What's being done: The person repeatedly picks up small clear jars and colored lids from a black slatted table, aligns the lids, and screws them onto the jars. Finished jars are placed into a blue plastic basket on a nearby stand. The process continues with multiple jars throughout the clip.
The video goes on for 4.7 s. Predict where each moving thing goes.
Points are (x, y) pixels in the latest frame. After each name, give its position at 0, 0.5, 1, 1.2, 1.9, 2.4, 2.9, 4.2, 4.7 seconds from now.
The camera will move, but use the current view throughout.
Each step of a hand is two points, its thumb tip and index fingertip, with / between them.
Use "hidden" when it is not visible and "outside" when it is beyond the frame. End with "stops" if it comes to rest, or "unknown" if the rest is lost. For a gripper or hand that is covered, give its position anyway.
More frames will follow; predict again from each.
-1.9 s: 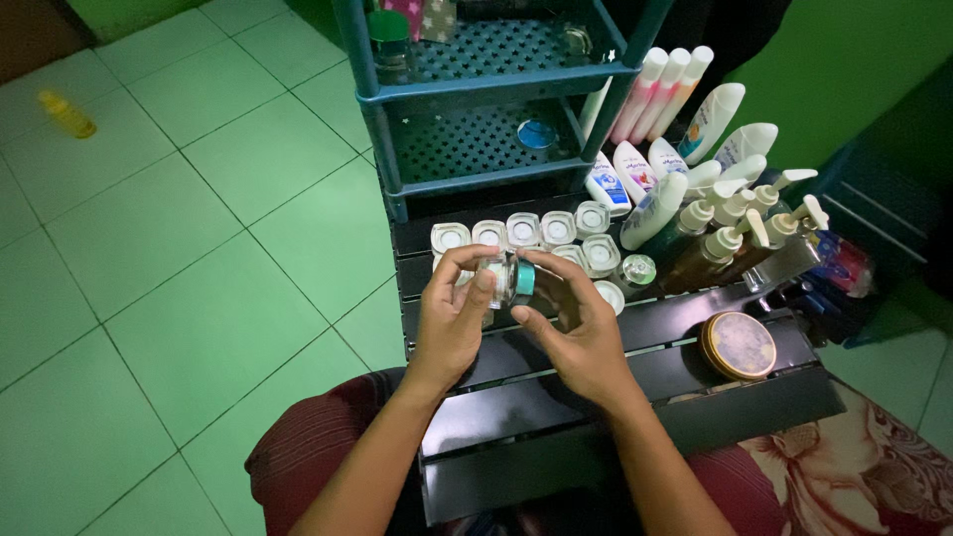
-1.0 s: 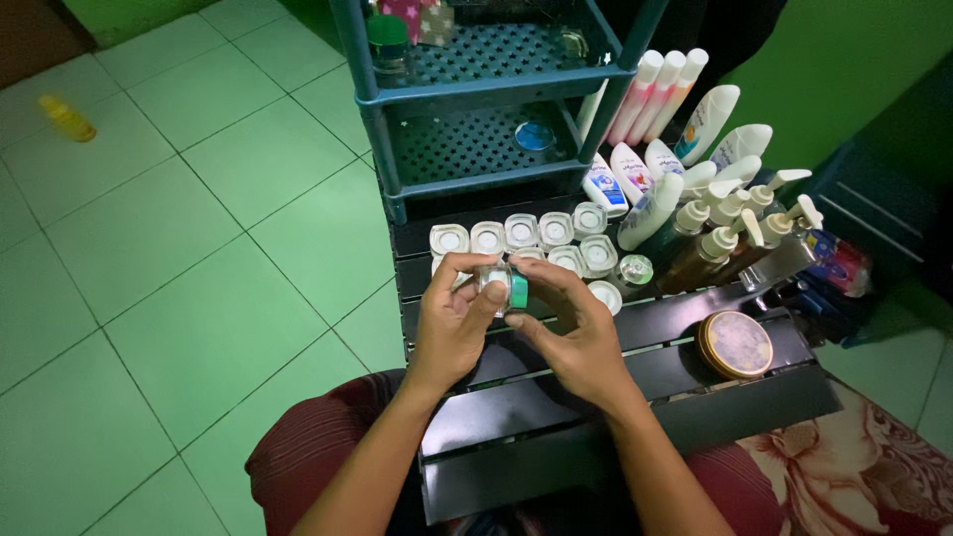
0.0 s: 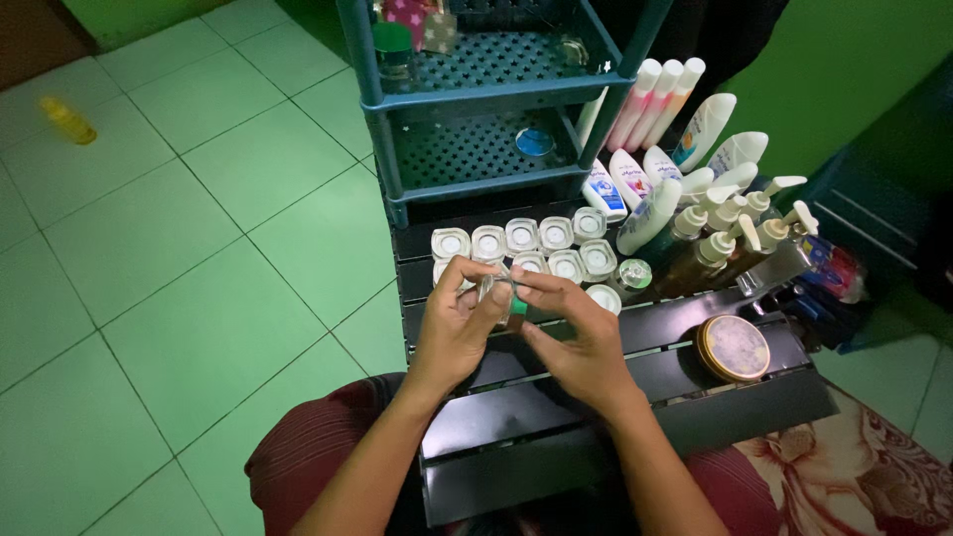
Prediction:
clear jar with teal lid: (503, 295) (509, 288) (518, 278) (519, 278) (514, 282) (514, 286) (518, 293) (501, 285) (495, 300)
left hand: (502, 291)/(498, 278) (489, 285)/(503, 259) (508, 292)/(510, 248) (509, 293)/(510, 249) (502, 293)/(501, 263) (501, 295)/(503, 271) (519, 325)/(516, 258) (524, 304)/(512, 256) (460, 257)/(510, 276)
right hand: (523, 328)/(524, 294) (523, 319)/(531, 275) (532, 301)/(537, 254) (535, 303)/(539, 255) (522, 323)/(533, 276) (523, 327)/(530, 280) (538, 318)/(542, 271) (512, 316)/(523, 268) (497, 335)/(513, 277)

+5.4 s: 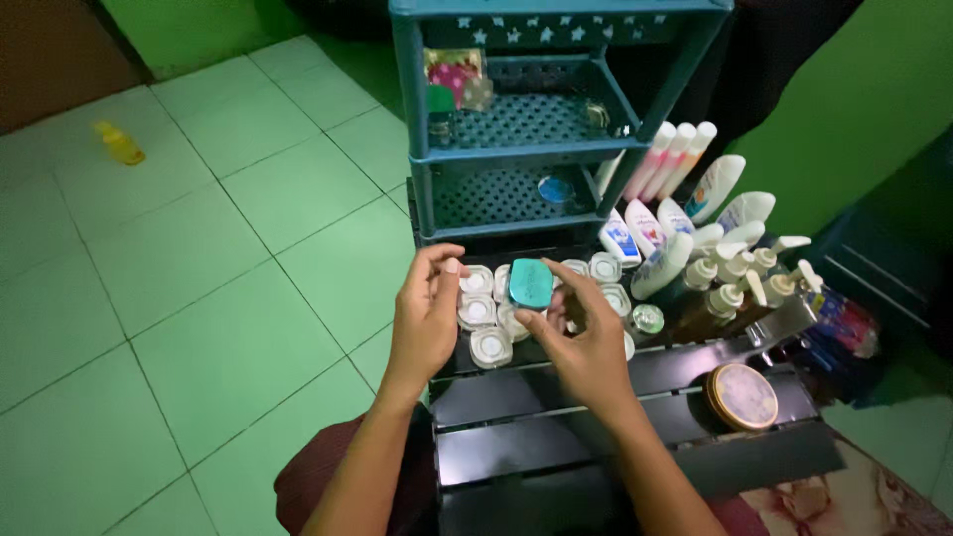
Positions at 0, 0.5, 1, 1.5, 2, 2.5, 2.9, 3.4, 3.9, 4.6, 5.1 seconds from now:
clear jar with teal lid: (530, 286) (502, 184) (459, 113) (452, 126) stops
pink and beige packet: (457, 80) (457, 80) (457, 80) (457, 80) (457, 80) (457, 80) (457, 80) (480, 94) (472, 89) (468, 73) (465, 83)
left hand: (455, 266)/(461, 252) (425, 170)/(407, 139) (388, 141)/(397, 111) (396, 151)/(403, 117) (398, 155)/(406, 118) (400, 155)/(409, 121) (402, 154)/(407, 121) (407, 158)/(413, 127) (396, 147)/(407, 121) stops
right hand: (520, 318)/(541, 265) (494, 209)/(519, 162) (452, 136)/(477, 96) (452, 146)/(467, 133) (456, 141)/(470, 129) (461, 106)/(464, 99) (459, 116)/(463, 105) (496, 108)/(524, 90) (496, 101)/(516, 92) (551, 87)/(546, 71) (505, 120)/(513, 85)

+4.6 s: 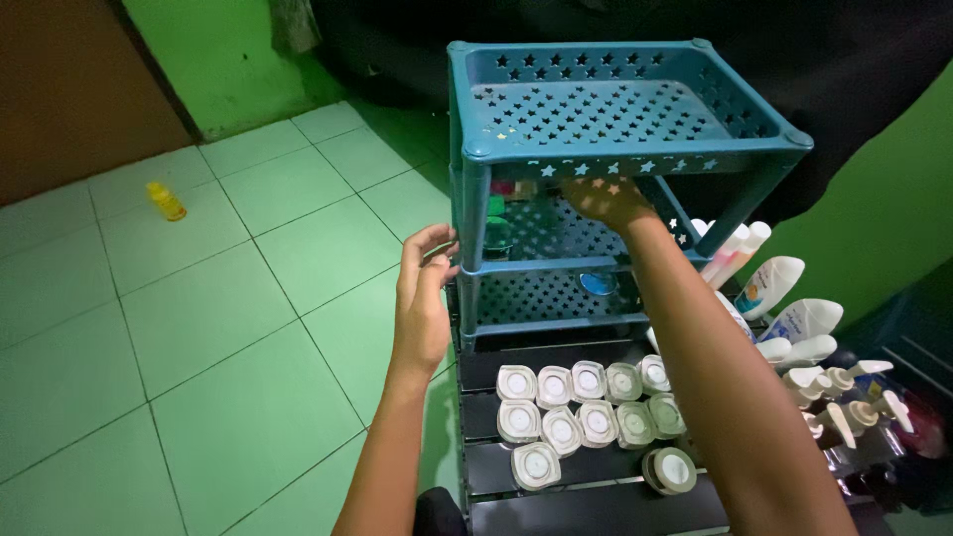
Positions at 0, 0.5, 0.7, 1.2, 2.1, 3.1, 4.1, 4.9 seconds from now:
left hand: (435, 259)/(448, 229) (439, 260)/(450, 231) (442, 262)/(451, 231) (439, 261)/(450, 232) (452, 264)/(463, 234) (459, 264)/(464, 233) (474, 299)/(468, 318) (639, 462)/(622, 406)
right hand: (589, 173)/(585, 158) (543, 206)/(551, 172) (550, 205)/(534, 178) (522, 196)/(526, 183) (513, 256)/(516, 220) (497, 255)/(512, 222) (618, 321)/(639, 282) (677, 462)/(689, 436)

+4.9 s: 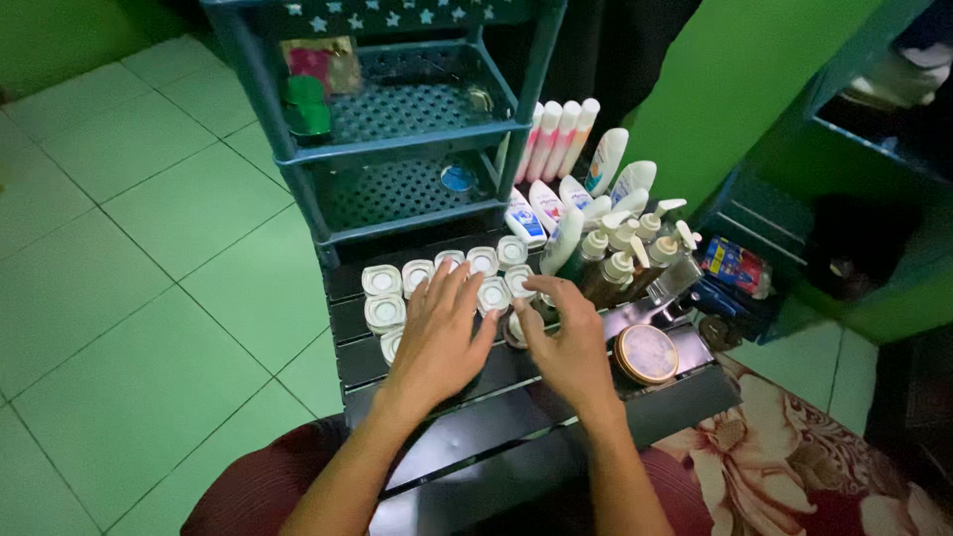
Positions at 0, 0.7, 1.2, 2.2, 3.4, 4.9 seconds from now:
left hand: (494, 317)/(476, 275) (468, 314)/(452, 275) (475, 321)/(456, 276) (410, 293)/(408, 264) (396, 294)/(403, 267) (409, 311)/(350, 271)
right hand: (520, 305)/(528, 282) (546, 297)/(552, 290) (501, 314)/(507, 300) (538, 305)/(536, 288) (581, 290)/(571, 272) (517, 311)/(518, 288)

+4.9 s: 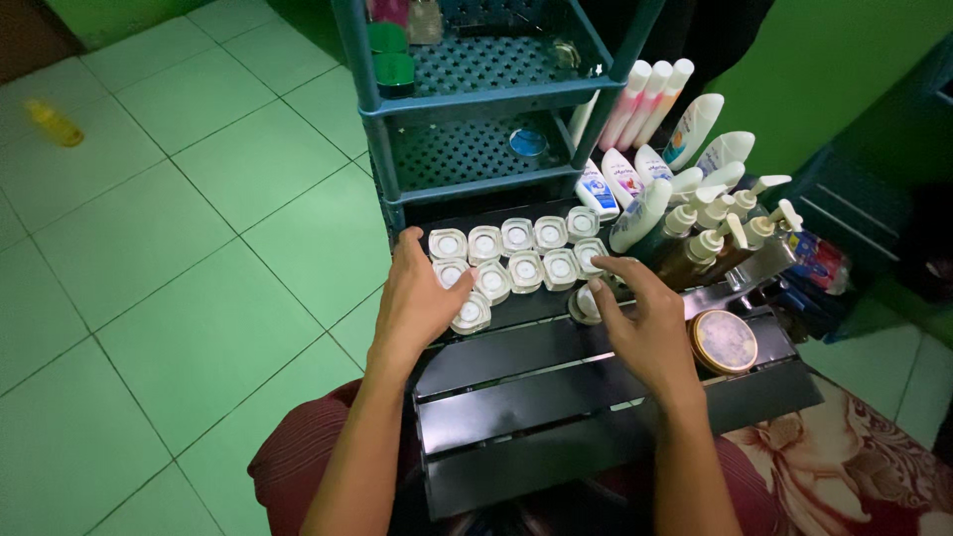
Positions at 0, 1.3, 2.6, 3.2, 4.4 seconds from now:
small clear square jar: (450, 275) (517, 280) (535, 280) (553, 287) (515, 277)
lime green square lid: hidden (520, 271) (538, 274) (556, 281) (529, 278)
left hand: (473, 272)/(417, 227) (483, 247)/(517, 254) (506, 245)/(540, 234) (538, 267)/(554, 249) (499, 258)/(508, 254)
right hand: (592, 281)/(594, 257) (519, 307)/(536, 255) (540, 305)/(548, 244) (582, 262)/(557, 255) (527, 303)/(532, 251)

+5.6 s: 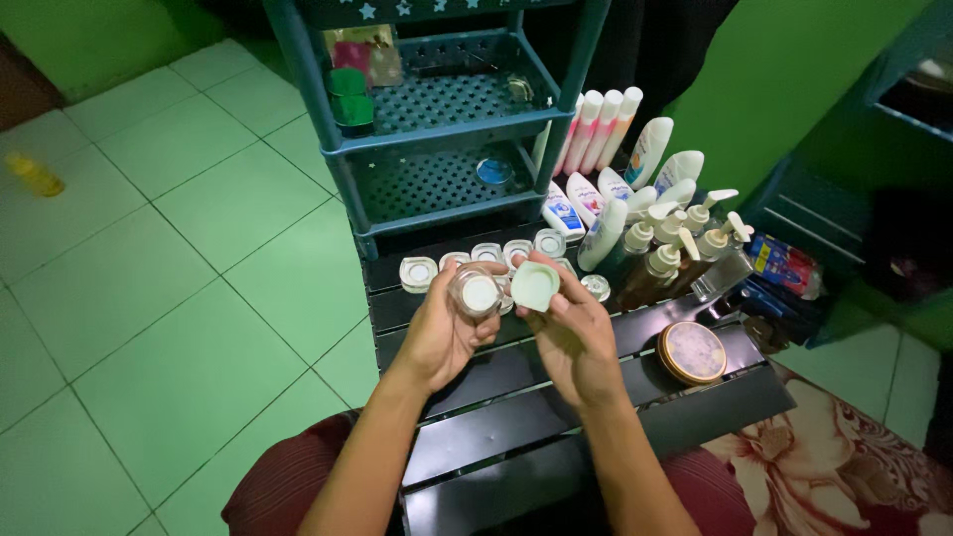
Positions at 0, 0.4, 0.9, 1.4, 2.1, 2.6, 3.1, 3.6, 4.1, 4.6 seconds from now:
small clear square jar: (476, 292) (475, 290) (482, 296) (488, 295) (490, 297) (493, 297) (497, 307) (495, 311) (496, 307) (480, 304)
lime green square lid: (535, 286) (539, 289) (540, 313) (540, 329) (542, 318) (543, 315) (545, 317) (536, 326) (557, 318) (581, 309)
white round inner cap: (478, 293) (477, 287) (485, 290) (495, 291) (497, 292) (500, 294) (505, 305) (504, 311) (503, 306) (549, 304)
left hand: (451, 261)/(505, 272) (450, 265)/(504, 281) (440, 263)/(508, 299) (448, 268)/(503, 285) (466, 270)/(511, 278) (469, 268)/(513, 287) (482, 276)/(516, 294) (490, 282)/(509, 297) (481, 279)/(507, 295) (455, 263)/(510, 283)
right hand: (557, 298)/(533, 256) (572, 289)/(526, 258) (569, 303)/(538, 289) (497, 316)/(500, 293) (500, 318)/(509, 299) (502, 318)/(511, 306) (513, 326)/(517, 309) (511, 335)/(517, 318) (530, 325)/(536, 313) (557, 310)/(553, 308)

